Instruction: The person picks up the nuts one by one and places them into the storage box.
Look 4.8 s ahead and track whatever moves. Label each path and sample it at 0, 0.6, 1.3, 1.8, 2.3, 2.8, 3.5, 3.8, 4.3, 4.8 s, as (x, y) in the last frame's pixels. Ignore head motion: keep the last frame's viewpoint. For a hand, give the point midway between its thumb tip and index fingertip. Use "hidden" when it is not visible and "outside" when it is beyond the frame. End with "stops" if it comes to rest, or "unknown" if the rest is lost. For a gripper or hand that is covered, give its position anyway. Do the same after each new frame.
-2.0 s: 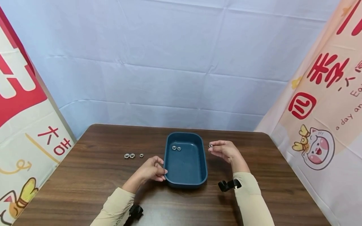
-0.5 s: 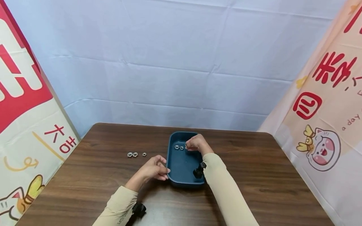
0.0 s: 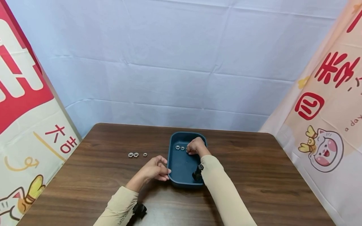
left hand: (173, 168) (173, 168) (174, 167) (173, 166) (173, 167) (173, 167) (173, 167) (173, 166) (169, 166) (164, 164)
right hand: (192, 149) (191, 148) (187, 150) (191, 155) (203, 159) (214, 158) (213, 168) stops

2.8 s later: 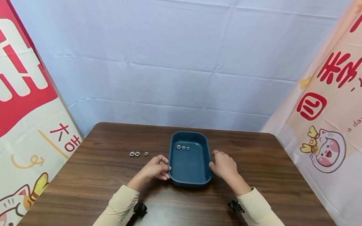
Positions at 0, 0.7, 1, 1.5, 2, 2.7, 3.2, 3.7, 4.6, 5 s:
left hand: (174, 166) (175, 166) (174, 165) (170, 165) (165, 163) (158, 160) (155, 157) (150, 154) stops
right hand: (215, 158) (214, 167) stops

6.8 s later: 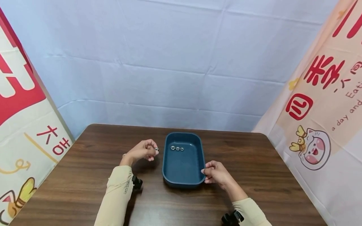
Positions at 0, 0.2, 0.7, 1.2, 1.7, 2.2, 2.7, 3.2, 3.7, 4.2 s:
small silver hex nut: (157, 149) (159, 147) (164, 146) (170, 144) (179, 141) (187, 141) (192, 146) (194, 148) stops
left hand: (162, 150) (163, 148) (169, 147) (174, 144) (182, 141) (191, 140) (196, 144) (198, 148) (197, 150) (202, 147)

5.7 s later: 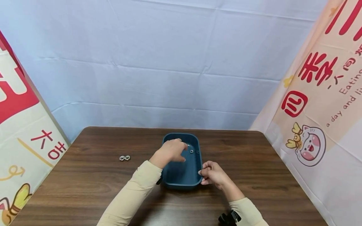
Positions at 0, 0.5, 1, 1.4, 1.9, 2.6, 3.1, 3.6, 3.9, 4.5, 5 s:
left hand: (191, 155) (180, 153) (167, 154) (161, 155) (151, 158) (140, 158) (132, 159) (127, 158) (126, 158) (129, 158) (128, 161)

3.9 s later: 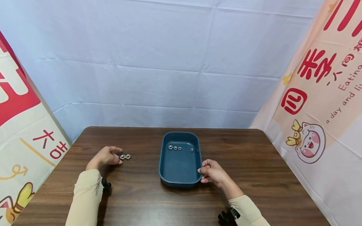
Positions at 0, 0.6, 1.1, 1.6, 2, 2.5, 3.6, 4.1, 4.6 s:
large silver hex nut: (122, 157) (123, 157) (122, 157) (123, 156) (124, 156) (131, 154) (148, 149) (158, 145) (169, 144)
left hand: (127, 157) (129, 157) (128, 160) (128, 158) (129, 158) (136, 156) (154, 151) (163, 147) (173, 144)

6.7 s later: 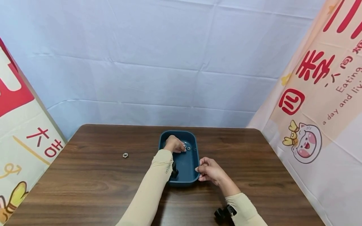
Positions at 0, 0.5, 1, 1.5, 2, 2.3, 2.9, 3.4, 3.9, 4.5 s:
left hand: (189, 148) (188, 149) (191, 148) (192, 151) (192, 150) (190, 151) (180, 153) (173, 153) (162, 153) (151, 156)

